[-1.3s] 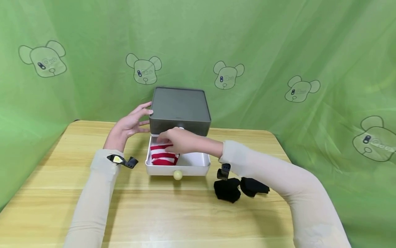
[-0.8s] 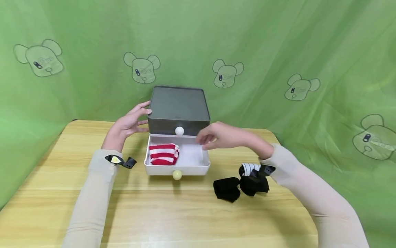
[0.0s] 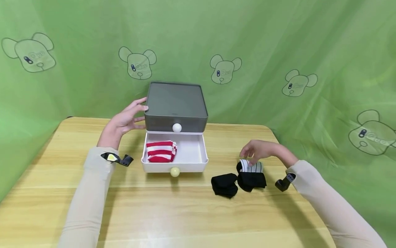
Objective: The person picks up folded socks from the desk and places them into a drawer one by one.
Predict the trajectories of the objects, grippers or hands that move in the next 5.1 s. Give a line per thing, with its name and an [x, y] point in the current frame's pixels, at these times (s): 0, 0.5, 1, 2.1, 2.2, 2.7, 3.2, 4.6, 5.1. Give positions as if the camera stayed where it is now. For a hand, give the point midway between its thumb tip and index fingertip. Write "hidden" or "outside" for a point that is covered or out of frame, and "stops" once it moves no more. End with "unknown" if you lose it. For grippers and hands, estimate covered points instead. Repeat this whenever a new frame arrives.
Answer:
white socks with thin black stripes: [250, 167] [249, 166] [246, 163] [222, 142] [216, 142] [192, 147] [192, 148] [190, 154] [192, 147]
right hand: [253, 160] [254, 166] [251, 161] [226, 138] [221, 138] [199, 141] [197, 143] [194, 148] [191, 142]

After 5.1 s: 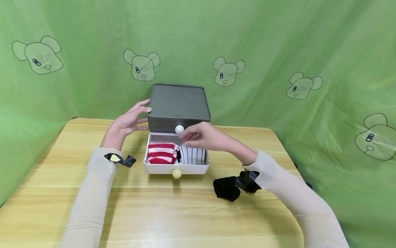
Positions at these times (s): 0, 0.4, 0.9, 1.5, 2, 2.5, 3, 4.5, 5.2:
white drawer with yellow knob: [177, 160] [177, 160] [177, 159] [177, 156] [178, 151] [178, 147] [178, 142] stops
right hand: [193, 144] [183, 183] [184, 183] [183, 176] [184, 169] [185, 161] [184, 153] [190, 155] [186, 155]

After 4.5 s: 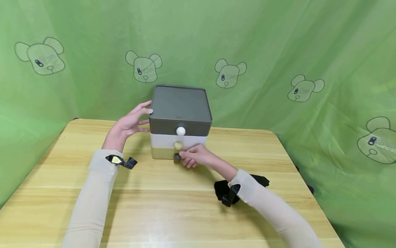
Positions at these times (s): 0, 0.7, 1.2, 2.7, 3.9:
yellow drawer with gray knob: [177, 154] [178, 154] [179, 154] [178, 165] [178, 170]
right hand: [191, 156] [187, 157] [188, 157] [188, 177] [188, 188]

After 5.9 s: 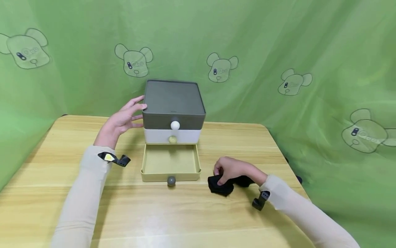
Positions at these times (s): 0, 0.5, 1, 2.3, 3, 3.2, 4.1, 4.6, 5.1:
folded black socks: [221, 185] [217, 174] [202, 152] [157, 159] [156, 161] stops
right hand: [228, 179] [226, 167] [208, 150] [166, 153] [167, 156] [166, 158] [164, 158] [182, 157] [235, 155]

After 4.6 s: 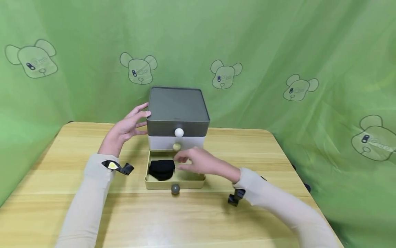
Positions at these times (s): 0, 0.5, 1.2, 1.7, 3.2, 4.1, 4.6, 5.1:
folded black socks: [251, 181] [251, 181] [252, 184] [252, 186] [218, 163] [186, 168] stops
right hand: [187, 164] [239, 160] [258, 176] [261, 181] [228, 158] [197, 162] stops

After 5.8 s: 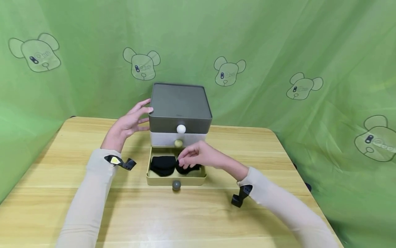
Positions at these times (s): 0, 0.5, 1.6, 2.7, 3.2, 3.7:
yellow drawer with gray knob: [177, 169] [176, 169] [177, 166] [177, 157] [177, 154] [177, 152]
right hand: [190, 162] [189, 189] [185, 181] [186, 166] [186, 161] [186, 158]

